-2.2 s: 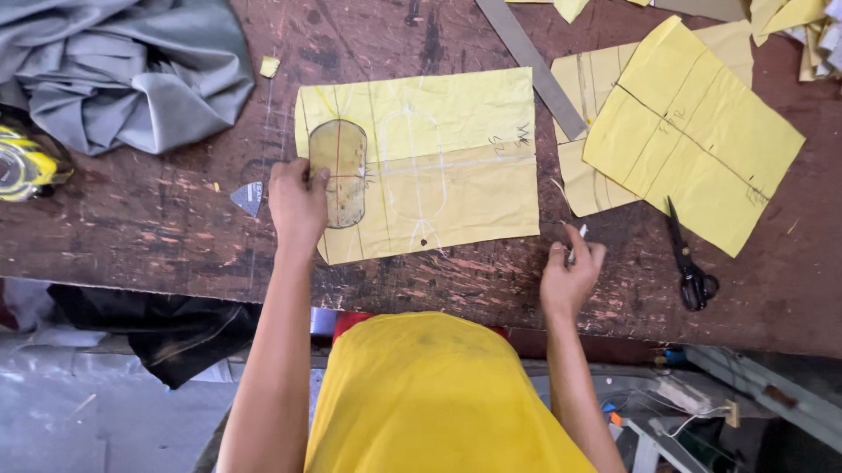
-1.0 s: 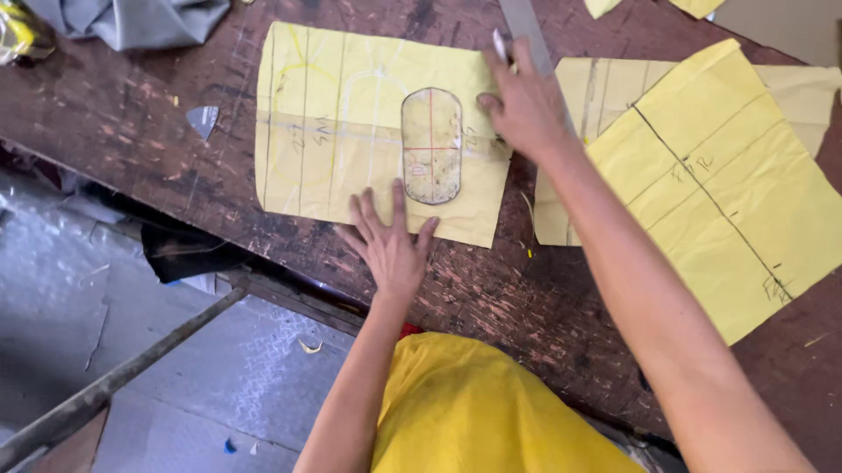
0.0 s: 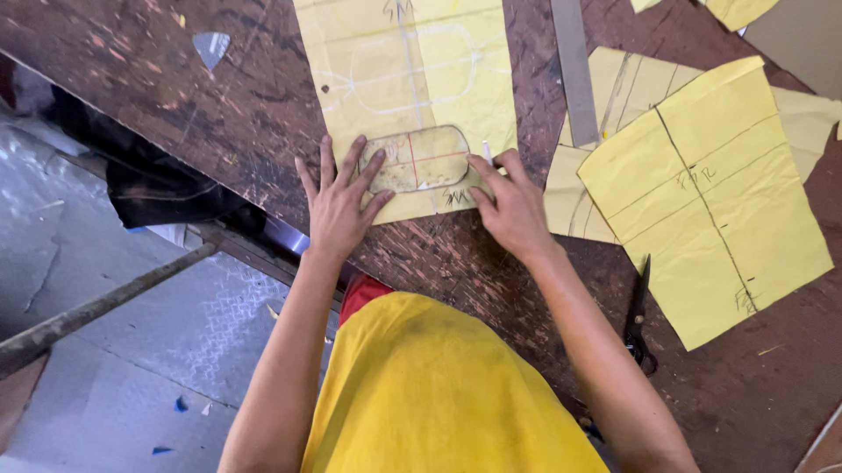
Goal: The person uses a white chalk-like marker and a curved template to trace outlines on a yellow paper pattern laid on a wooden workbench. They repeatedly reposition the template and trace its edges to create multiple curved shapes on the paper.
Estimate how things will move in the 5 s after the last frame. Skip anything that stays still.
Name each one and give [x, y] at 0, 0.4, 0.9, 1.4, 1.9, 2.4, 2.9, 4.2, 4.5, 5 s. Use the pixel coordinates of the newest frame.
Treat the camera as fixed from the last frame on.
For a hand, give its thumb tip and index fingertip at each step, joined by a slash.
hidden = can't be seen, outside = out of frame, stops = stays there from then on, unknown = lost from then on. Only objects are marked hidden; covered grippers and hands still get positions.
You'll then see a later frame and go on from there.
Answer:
clear oval template with red cross: [413, 160] [424, 156] [431, 150] [430, 153] [427, 155] [425, 156] [425, 151] [425, 160] stops
yellow paper pattern with white oval outlines: [408, 79] [412, 98] stops
white chalk marker: [487, 152] [466, 135] [471, 129] [471, 127] [471, 129] [476, 127] [475, 123] [473, 128] [479, 129] [484, 124]
left hand: [395, 196]/[384, 157] [395, 192]/[382, 152] [391, 187]/[380, 146] [392, 187]/[381, 147] [392, 189]/[380, 148] [390, 192]/[377, 150] [389, 193]/[377, 150] [422, 195]/[432, 154] [418, 188]/[431, 151] [416, 188]/[436, 147]
right hand: [476, 192]/[478, 157] [448, 179]/[455, 137] [450, 175]/[458, 131] [451, 175]/[458, 131] [450, 178]/[459, 131] [452, 178]/[463, 129] [453, 178]/[462, 129] [460, 173]/[461, 130] [462, 175]/[465, 131] [462, 171]/[468, 127]

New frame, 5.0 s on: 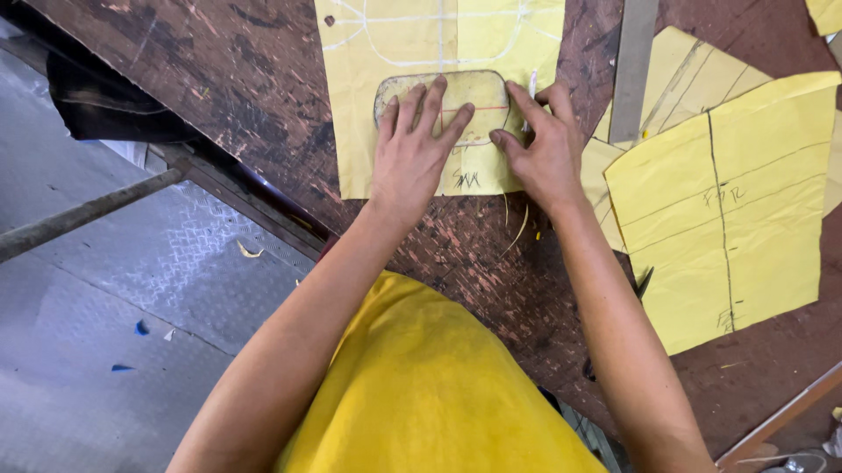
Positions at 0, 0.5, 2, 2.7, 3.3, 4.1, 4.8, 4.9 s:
white chalk marker: [533, 85] [520, 78] outside outside [511, 72] [516, 60] [604, 57] [620, 52]
left hand: [432, 151]/[467, 105] [431, 154]/[469, 101] [430, 158]/[472, 101] [427, 171]/[473, 101] [426, 166]/[469, 103] [445, 154]/[466, 100] stops
right hand: [491, 140]/[511, 86] [486, 136]/[499, 79] [461, 26]/outside outside [479, 134]/[495, 72] [479, 132]/[498, 70] [561, 93]/[574, 51] [570, 92]/[584, 51]

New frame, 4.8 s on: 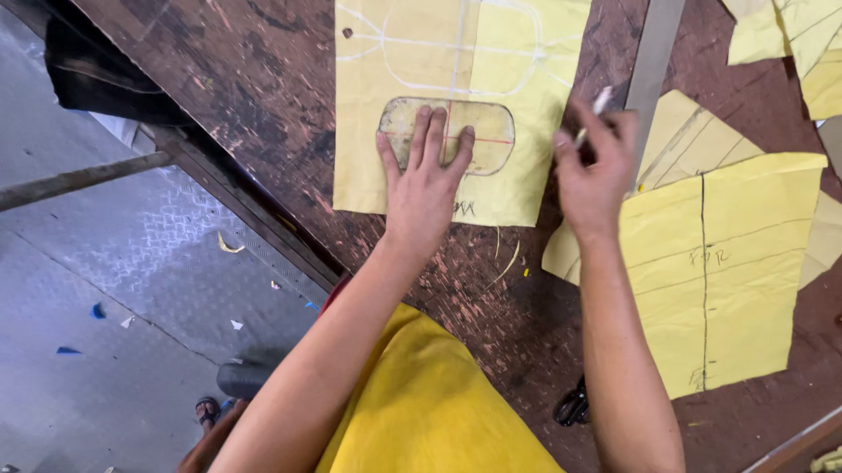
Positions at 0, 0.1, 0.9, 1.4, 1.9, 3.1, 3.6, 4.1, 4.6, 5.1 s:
white chalk marker: [595, 110] [610, 108] [494, 96] [461, 90] [485, 95] [533, 127] [527, 115] [526, 150] [527, 148] [535, 160]
left hand: [438, 177]/[467, 128] [437, 178]/[468, 127] [442, 172]/[468, 115] [447, 177]/[466, 121] [437, 184]/[468, 120] [446, 181]/[498, 123] [438, 183]/[496, 130] [440, 186]/[496, 126] [451, 193]/[504, 130] [459, 173]/[510, 149]
right hand: [550, 138]/[567, 100] [560, 138]/[576, 102] [507, 105]/[497, 85] [469, 88]/[465, 80] [490, 97]/[489, 91] [528, 125]/[526, 121] [523, 117]/[519, 110] [524, 143]/[517, 139] [507, 169]/[518, 143] [506, 175]/[522, 154]

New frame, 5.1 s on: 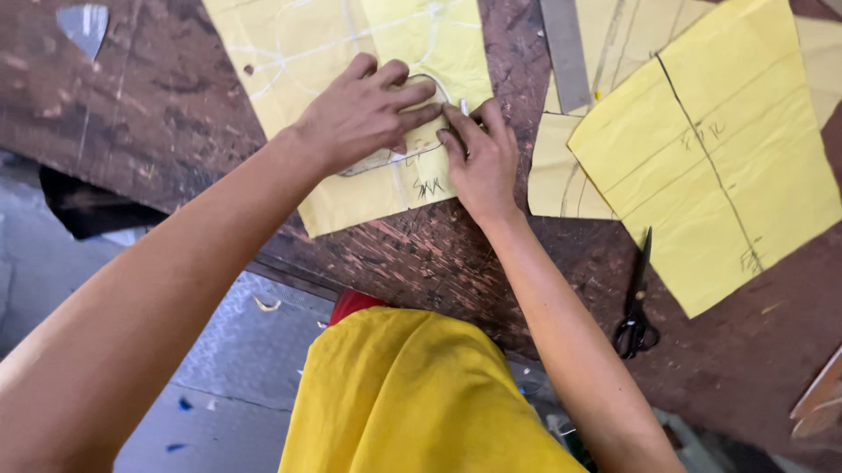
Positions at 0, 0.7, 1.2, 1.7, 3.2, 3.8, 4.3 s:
clear oval template with red cross: [384, 127] [389, 133] [390, 129] [397, 131] [409, 144] [415, 142] [416, 143]
white chalk marker: [464, 108] [461, 125] [451, 137] [450, 157] [443, 183] [426, 189] [430, 179]
left hand: [397, 153]/[437, 108] [406, 147]/[448, 120] [404, 152]/[446, 123] [404, 138]/[445, 130] [419, 155]/[454, 135] [418, 148]/[459, 133] [419, 155]/[460, 139]
right hand: [443, 136]/[448, 107] [460, 127]/[461, 116] [455, 146]/[455, 135] [453, 161]/[455, 150] [449, 170]/[448, 176] [425, 179]/[426, 183] [399, 177]/[421, 167]

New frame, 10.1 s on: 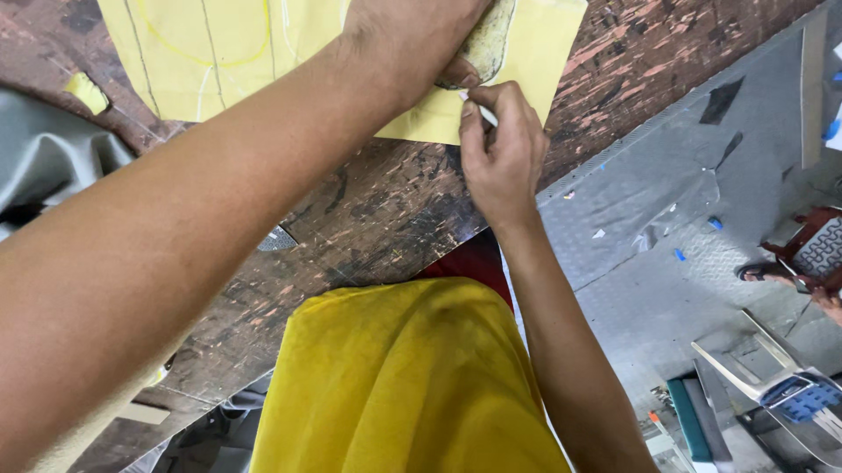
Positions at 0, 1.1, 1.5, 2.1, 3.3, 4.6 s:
clear oval template with red cross: hidden hidden [415, 8] [410, 32] outside outside
white chalk marker: [482, 110] [527, 90] [451, 13] outside outside outside
right hand: [470, 102]/[477, 101] [515, 83]/[520, 81] [439, 59]/[444, 14] [465, 13]/outside outside outside

